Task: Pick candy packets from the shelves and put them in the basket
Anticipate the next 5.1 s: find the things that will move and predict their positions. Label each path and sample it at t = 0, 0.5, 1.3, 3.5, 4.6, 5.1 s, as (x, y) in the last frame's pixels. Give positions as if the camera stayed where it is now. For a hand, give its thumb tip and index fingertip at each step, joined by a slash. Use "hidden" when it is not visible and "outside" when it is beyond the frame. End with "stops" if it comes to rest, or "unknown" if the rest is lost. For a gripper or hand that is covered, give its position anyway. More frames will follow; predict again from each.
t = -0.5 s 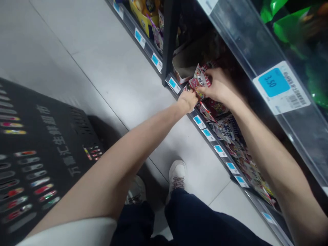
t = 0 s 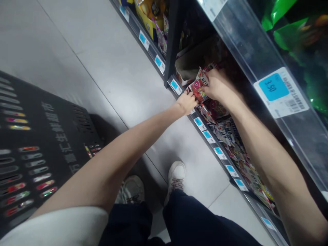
red and white QQ candy packet: (199, 85) (196, 84) (195, 85) hidden (145, 58) (145, 58)
left hand: (191, 107)/(196, 102) (192, 102)/(191, 103) (192, 106)/(199, 103) outside unknown
right hand: (201, 88)/(202, 85) (194, 85)/(197, 87) (194, 86)/(196, 81) (37, 209)/outside unknown

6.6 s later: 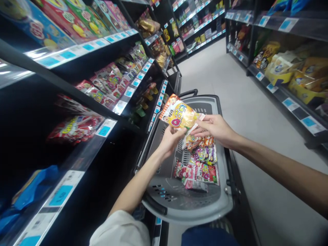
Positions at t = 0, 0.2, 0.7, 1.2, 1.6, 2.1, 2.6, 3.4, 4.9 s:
yellow and orange QQ candy packets: (179, 115) (179, 116) (178, 113) (183, 106) (182, 106) (184, 106) (192, 113) (189, 133) (184, 125)
left hand: (187, 128)/(184, 122) (192, 133)/(185, 124) (189, 134)/(181, 120) (187, 130)/(177, 120) (185, 128)/(177, 120) (181, 127)/(175, 122) (186, 130)/(187, 120) (179, 125)/(195, 124) (189, 141)/(186, 121)
right hand: (191, 123)/(193, 125) (189, 128)/(193, 130) (188, 128)/(193, 130) (192, 123)/(197, 128) (191, 124)/(195, 128) (191, 123)/(194, 128) (193, 133)/(198, 137) (193, 156)/(198, 160) (187, 149)/(194, 150)

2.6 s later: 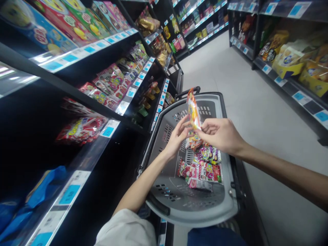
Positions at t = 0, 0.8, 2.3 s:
yellow and orange QQ candy packets: (194, 111) (191, 132) (185, 124)
left hand: (188, 129)/(189, 118) (181, 124)/(197, 122) (191, 140)/(188, 119)
right hand: (195, 132)/(200, 136) (196, 155)/(201, 159) (190, 148)/(196, 149)

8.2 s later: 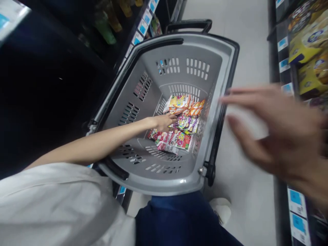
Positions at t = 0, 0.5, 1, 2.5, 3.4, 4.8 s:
orange and white QQ candy packet: (178, 102) (178, 102) hidden (194, 68) (191, 102) (205, 99)
left hand: (174, 130)/(178, 123) (165, 122)/(171, 113) unknown

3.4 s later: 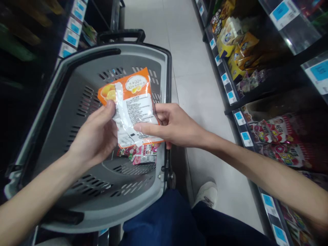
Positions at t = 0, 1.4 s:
left hand: (115, 100)/(132, 100) (123, 124)/(131, 96)

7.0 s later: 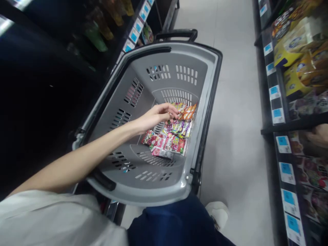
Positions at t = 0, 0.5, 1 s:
left hand: (173, 118)/(178, 115) (175, 120)/(180, 117) (172, 111)/(176, 109)

